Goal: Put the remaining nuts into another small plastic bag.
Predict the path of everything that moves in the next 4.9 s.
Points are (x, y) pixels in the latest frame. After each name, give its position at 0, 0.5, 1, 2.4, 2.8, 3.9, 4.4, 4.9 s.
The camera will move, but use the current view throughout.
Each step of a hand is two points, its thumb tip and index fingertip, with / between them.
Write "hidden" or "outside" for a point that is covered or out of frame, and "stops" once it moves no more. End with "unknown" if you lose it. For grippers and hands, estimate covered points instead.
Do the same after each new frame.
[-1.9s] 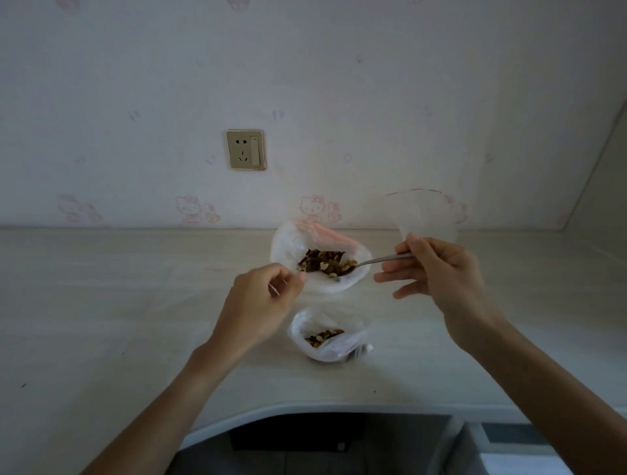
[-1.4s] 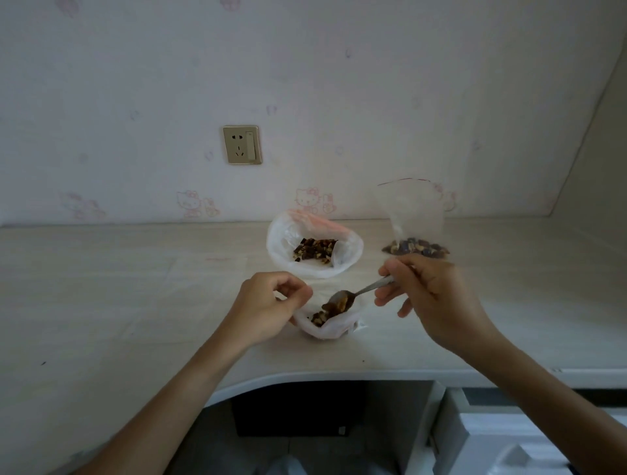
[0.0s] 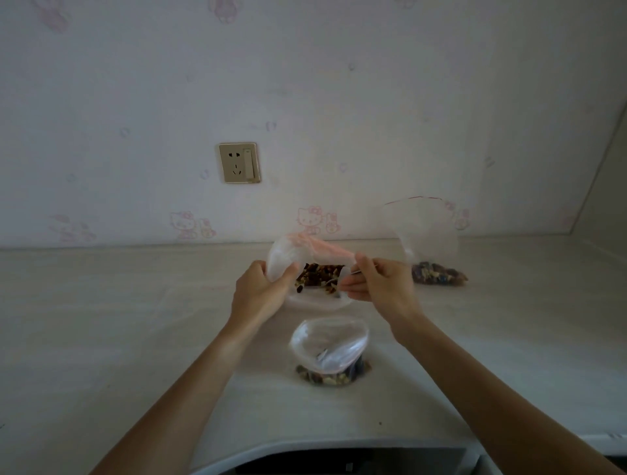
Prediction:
metal spoon: (351, 273) (338, 280) (341, 278) (344, 274) (352, 274) (358, 347) (369, 282) (344, 290)
left hand: (300, 261)/(283, 273) (288, 256)/(281, 278) (286, 258)/(277, 280) (283, 262)/(273, 284) (289, 255)/(284, 267) (311, 318)/(309, 331) (279, 295)/(273, 306) (292, 271)/(288, 281)
right hand: (359, 254)/(348, 273) (338, 279)/(332, 283) (347, 277)/(341, 277) (356, 272)/(349, 271) (369, 272)/(361, 271) (380, 345)/(367, 343) (392, 277)/(386, 278) (347, 283)/(341, 289)

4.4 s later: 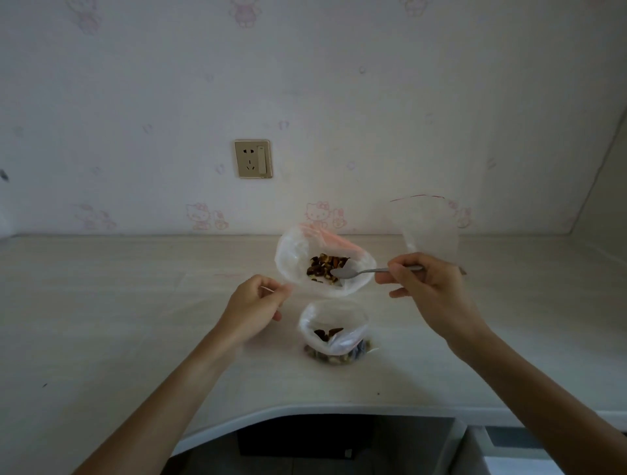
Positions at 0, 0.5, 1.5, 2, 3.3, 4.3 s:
metal spoon: (372, 270) (349, 278) (356, 271) (351, 269) (383, 315) (365, 264)
left hand: (289, 280)/(283, 290) (301, 260)/(297, 269) (305, 257)/(306, 260) (304, 257)/(306, 262) (315, 308)/(314, 325) (309, 263)/(286, 273)
right hand: (393, 265)/(388, 267) (351, 272)/(346, 277) (364, 269)/(360, 268) (359, 266)/(354, 269) (403, 307)/(396, 312) (387, 259)/(380, 262)

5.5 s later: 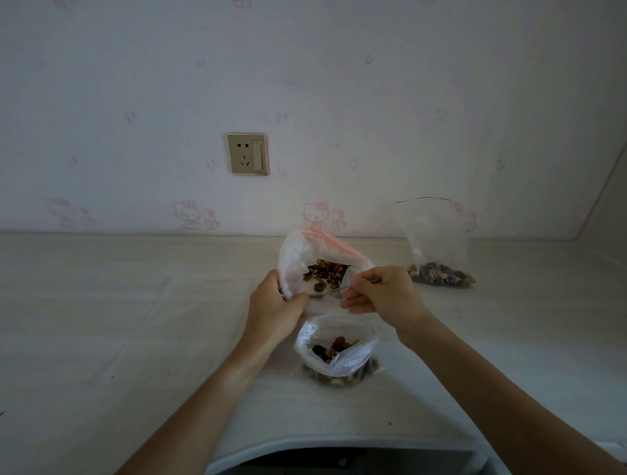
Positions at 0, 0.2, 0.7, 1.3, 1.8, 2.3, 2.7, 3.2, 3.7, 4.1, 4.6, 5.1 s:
metal spoon: (348, 287) (350, 284) (352, 282) (353, 275) (364, 277) (358, 269) (380, 264) (377, 256) (380, 258) (355, 265) (350, 276) (352, 275)
white plastic bag with pink stripe holding nuts: (323, 269) (323, 270) (323, 270) (322, 269) (326, 271) (333, 277) (338, 272) (340, 273) (340, 273) (337, 272) (341, 272) (335, 274)
left hand: (303, 295)/(299, 284) (301, 297)/(298, 286) (303, 294)/(300, 281) (325, 300)/(309, 276) (320, 296)/(298, 282) (346, 266)/(339, 221) (328, 230)/(314, 245) (328, 232)/(318, 248) (325, 237)/(317, 238) (310, 269)/(300, 272) (299, 265)/(310, 261) (313, 267)/(310, 278)
right hand: (356, 282)/(349, 289) (366, 280)/(361, 286) (365, 275)/(362, 284) (360, 262)/(358, 273) (371, 256)/(375, 269) (365, 256)/(365, 258) (395, 237)/(388, 255) (398, 236)/(388, 247) (389, 246)/(383, 251) (370, 250)/(365, 254) (360, 261)/(352, 275) (367, 261)/(358, 271)

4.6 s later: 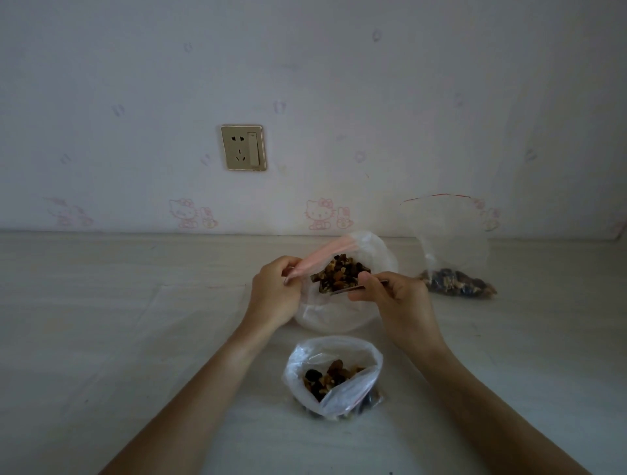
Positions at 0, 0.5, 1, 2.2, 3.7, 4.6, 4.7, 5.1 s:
metal spoon: (351, 288) (354, 286) (352, 289) (352, 289) (395, 294) (401, 322) (401, 309) (373, 282)
left hand: (296, 271)/(309, 267) (312, 274)/(308, 287) (310, 271)/(307, 276) (309, 274)/(304, 283) (308, 320)/(299, 347) (296, 328)/(298, 354) (290, 321)/(292, 344) (306, 267)/(273, 274)
right hand: (363, 271)/(354, 287) (372, 270)/(360, 281) (360, 275)/(351, 283) (367, 276)/(361, 282) (435, 279)/(422, 285) (444, 312)/(433, 311) (447, 297)/(435, 299) (394, 261)/(385, 277)

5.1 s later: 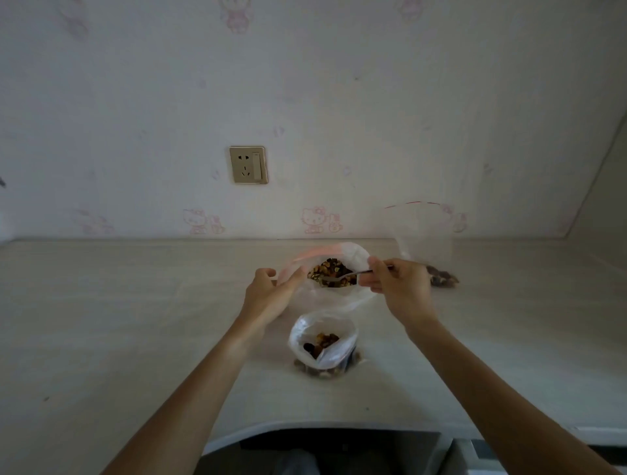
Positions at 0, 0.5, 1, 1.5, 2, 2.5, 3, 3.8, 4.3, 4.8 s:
metal spoon: (356, 274) (342, 273) (336, 266) (341, 272) (341, 270) (342, 271) (341, 267) (354, 264) (361, 269) (354, 330)
left hand: (303, 264)/(275, 271) (302, 263)/(303, 275) (298, 261)/(301, 275) (297, 258)/(303, 267) (304, 257)/(307, 257) (302, 258)/(306, 258) (296, 257)/(296, 273) (296, 245)/(286, 264) (286, 274)/(269, 276) (304, 314)/(303, 334)
right hand: (372, 257)/(365, 270) (354, 269)/(348, 278) (358, 255)/(350, 267) (354, 264)/(349, 274) (351, 263)/(344, 277) (354, 268)/(349, 272) (351, 267)/(346, 268) (362, 262)/(357, 265) (385, 261)/(380, 265) (384, 308)/(378, 311)

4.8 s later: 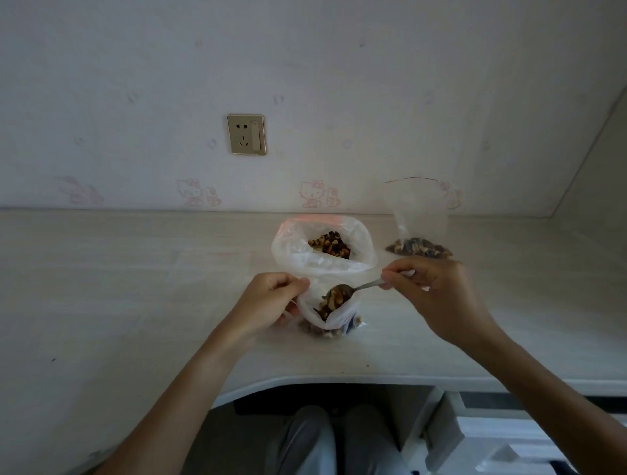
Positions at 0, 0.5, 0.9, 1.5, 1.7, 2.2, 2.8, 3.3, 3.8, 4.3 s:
metal spoon: (364, 286) (367, 246) (357, 253) (361, 260) (361, 260) (361, 260) hidden hidden hidden hidden
small clear zip bag of nuts: (329, 309) (326, 307) (326, 305) (329, 308) (329, 307) (329, 299) (327, 288) (330, 299) (330, 290) (327, 289)
left hand: (307, 280)/(307, 298) (303, 279)/(303, 298) (302, 281)/(303, 295) (303, 286)/(306, 314) (314, 287)/(323, 304) (290, 282)/(292, 284) (302, 267)/(303, 275) (298, 279)/(294, 280) (311, 265)/(317, 270) (290, 261)/(288, 260)
right hand: (387, 272)/(380, 275) (391, 239)/(386, 240) (373, 250)/(370, 256) (359, 276)/(358, 295) (348, 285)/(343, 300) (366, 283)/(367, 281) (358, 270)/(350, 274) (363, 275)/(366, 272) (356, 268)/(348, 273) (367, 269)/(365, 258)

